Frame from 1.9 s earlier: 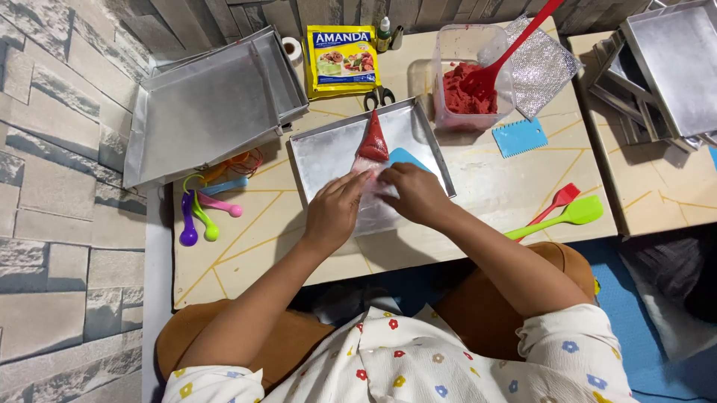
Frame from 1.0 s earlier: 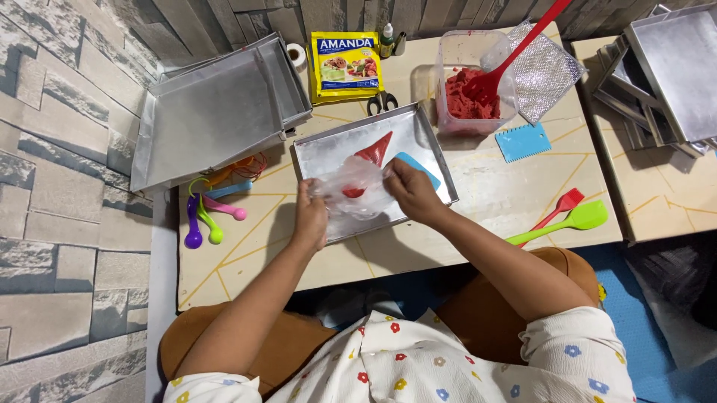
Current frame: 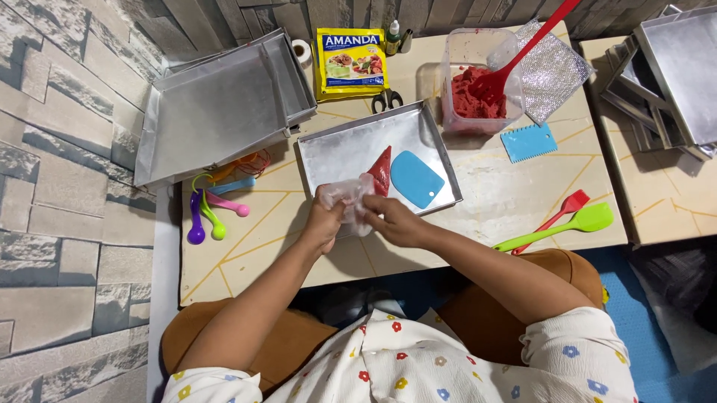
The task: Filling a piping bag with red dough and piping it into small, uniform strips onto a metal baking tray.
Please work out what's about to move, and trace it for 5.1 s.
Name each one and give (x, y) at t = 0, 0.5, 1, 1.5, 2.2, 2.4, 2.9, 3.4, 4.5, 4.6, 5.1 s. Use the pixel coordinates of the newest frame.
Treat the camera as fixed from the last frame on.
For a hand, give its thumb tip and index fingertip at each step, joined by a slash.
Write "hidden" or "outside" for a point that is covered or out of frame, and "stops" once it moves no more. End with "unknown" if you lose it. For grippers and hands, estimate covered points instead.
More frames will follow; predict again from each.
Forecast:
clear piping bag with red dough: (361, 193) (355, 195) (365, 186) (354, 201) (356, 194) (357, 195) (367, 210) (371, 229) (372, 209) (373, 208) (367, 177)
left hand: (346, 202)/(340, 189) (341, 197)/(335, 177) (344, 203)/(328, 174) (350, 195)/(343, 182) (347, 209)/(342, 197) (344, 214)/(343, 202) (347, 205)/(362, 217) (360, 200)/(378, 244) (384, 233)/(389, 229) (388, 238)/(393, 226) (343, 223)/(343, 185)
right hand: (365, 213)/(364, 221) (368, 200)/(375, 172) (407, 161)/(406, 150) (368, 195)/(360, 177) (376, 215)/(366, 193) (390, 198)/(383, 184) (398, 198)/(389, 194) (383, 209)/(367, 212) (383, 182)/(376, 207) (370, 191)/(370, 200) (383, 157)/(382, 147)

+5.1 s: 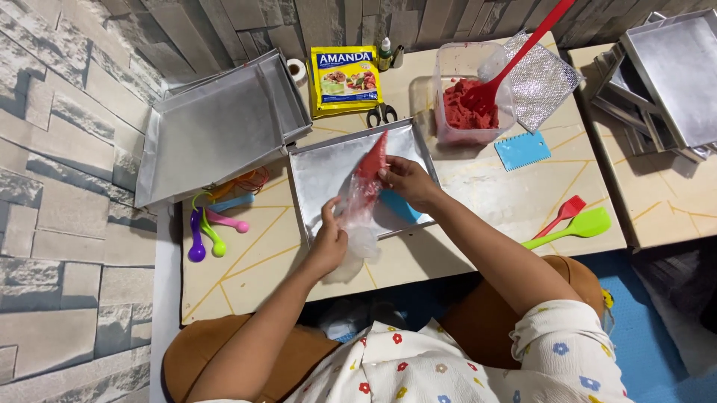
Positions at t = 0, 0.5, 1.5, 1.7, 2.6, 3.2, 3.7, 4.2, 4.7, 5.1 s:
clear piping bag with red dough: (362, 190) (356, 192) (358, 190) (357, 187) (356, 188) (360, 175) (362, 183) (359, 177) (363, 184) (360, 187)
rounded blue dough scraper: (399, 203) (394, 185) (367, 181) (351, 211) (340, 223) (338, 197) (351, 221) (349, 187) (361, 216) (347, 215)
left hand: (341, 236)/(338, 199) (340, 233)/(353, 202) (367, 256)/(373, 233) (373, 265)/(377, 249) (387, 256)/(389, 259) (391, 261)/(388, 262) (381, 259)/(388, 259) (391, 264)/(385, 262) (385, 260)/(385, 262) (379, 262)/(385, 263)
right hand: (377, 170)/(376, 160) (389, 208)/(395, 162) (387, 186)/(381, 182) (366, 213)/(365, 213) (364, 221)/(363, 218) (365, 195)/(355, 190) (375, 225)/(370, 219) (377, 189)/(368, 185) (391, 216)/(383, 215) (385, 208)/(378, 208)

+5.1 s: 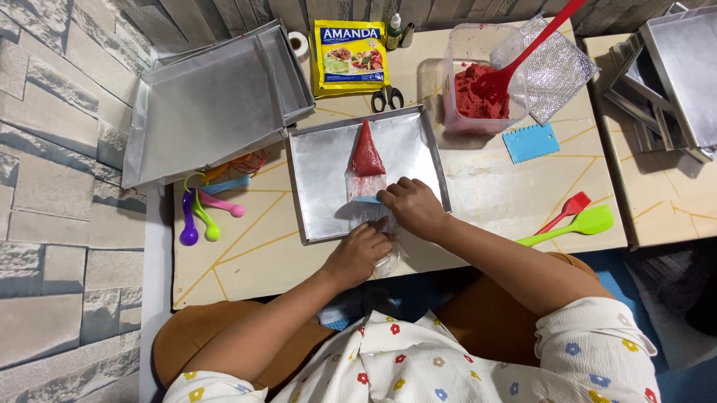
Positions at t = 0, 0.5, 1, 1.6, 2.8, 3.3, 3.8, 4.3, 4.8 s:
clear piping bag with red dough: (366, 171) (367, 172) (368, 171) (371, 162) (374, 159) (378, 169) (376, 162) (375, 167) (376, 160)
rounded blue dough scraper: (366, 200) (363, 205) (359, 210) (354, 186) (363, 171) (363, 216) (358, 185) (350, 195) (352, 183)
left hand: (382, 249)/(388, 251) (381, 255)/(388, 253) (392, 254)/(387, 258) (395, 254)/(392, 252) (398, 256)/(392, 252) (395, 255)/(389, 255) (404, 256)/(396, 256) (401, 261)/(393, 264) (403, 254)/(396, 260)
right hand: (391, 194)/(383, 194) (384, 205)/(377, 198) (377, 203)/(370, 201) (373, 185)/(363, 176) (379, 177)/(371, 169) (378, 226)/(373, 208) (376, 186)/(366, 176) (372, 196)/(363, 188) (371, 186)/(363, 177)

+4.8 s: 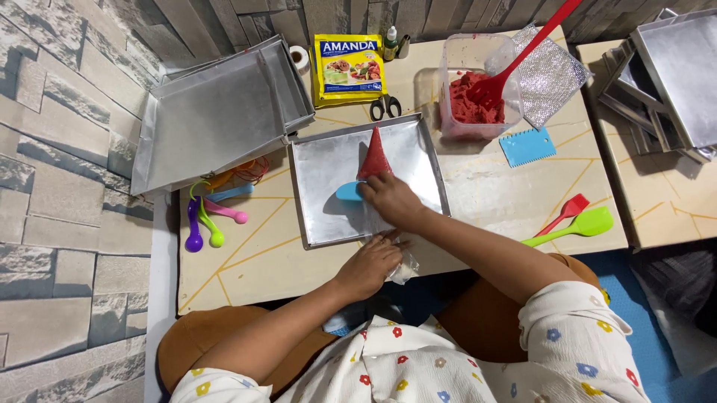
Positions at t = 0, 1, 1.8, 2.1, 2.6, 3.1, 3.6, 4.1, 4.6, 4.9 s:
clear piping bag with red dough: (374, 168) (374, 177) (372, 171) (375, 179) (379, 163) (380, 174) (388, 157) (391, 180) stops
rounded blue dough scraper: (352, 191) (387, 195) (374, 177) (352, 203) (363, 173) (347, 199) (359, 171) (474, 163) (483, 171) (491, 171)
left hand: (402, 260)/(395, 266) (402, 266)/(394, 269) (399, 269)/(400, 266) (406, 275)/(403, 275) (403, 269)/(399, 271) (406, 267)/(401, 273) (403, 261)/(400, 272) (402, 263)/(406, 262) (366, 260)/(375, 234) (339, 224)/(335, 201)
right hand: (370, 194)/(362, 185) (395, 199)/(387, 197) (393, 184)/(385, 176) (372, 202)/(367, 199) (377, 184)/(377, 178) (370, 198)/(361, 193) (376, 181)/(370, 171) (484, 161)/(480, 144) (494, 152)/(498, 142) (439, 161)/(436, 152)

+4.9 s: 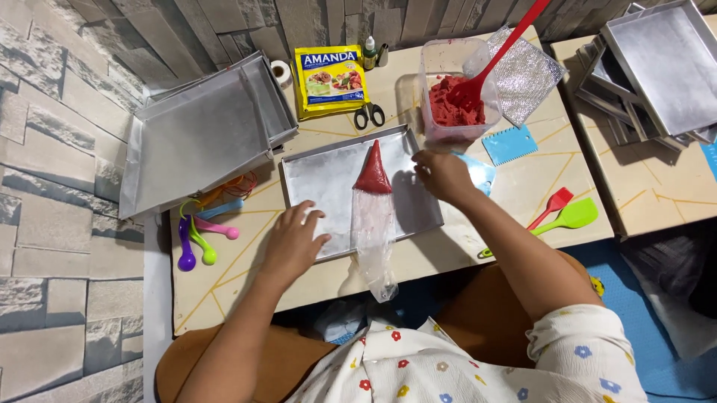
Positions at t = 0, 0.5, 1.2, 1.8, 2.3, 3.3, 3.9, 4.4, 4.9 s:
clear piping bag with red dough: (373, 188) (373, 188) (373, 188) (373, 188) (373, 188) (384, 188) (354, 220) (331, 220) (322, 226)
shiny metal baking tray: (361, 193) (363, 199) (363, 199) (362, 197) (361, 197) (372, 202) (362, 195) stops
left hand: (326, 239)/(320, 217) (308, 229)/(302, 219) (307, 227)/(302, 218) (309, 227)/(303, 219) (301, 220)/(290, 205) (316, 241)/(297, 214) (349, 228)/(343, 200) (324, 201)/(334, 201) (336, 217)/(331, 217)
right hand: (420, 170)/(416, 161) (370, 145)/(367, 139) (385, 129)/(380, 131) (453, 126)/(462, 122) (481, 125)/(476, 115) (375, 200)/(385, 173) (356, 227)/(348, 197) (341, 254)/(352, 186) (353, 246)/(348, 227)

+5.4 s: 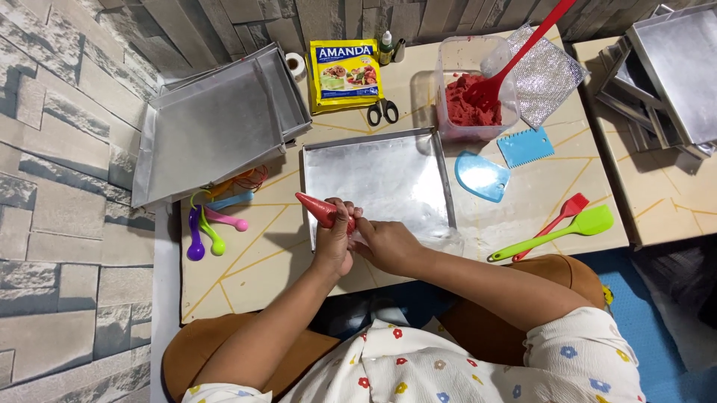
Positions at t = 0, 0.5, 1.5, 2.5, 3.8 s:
clear piping bag with red dough: (332, 215) (333, 217) (346, 201) (348, 206) (359, 199)
left hand: (341, 202)/(340, 205) (357, 208)/(341, 211) (352, 199)/(345, 188) (372, 219)/(342, 193) (343, 190)/(347, 185)
right hand: (357, 244)/(361, 232) (361, 236)/(359, 234) (372, 216)/(368, 196) (373, 223)/(374, 211) (394, 198)/(383, 198)

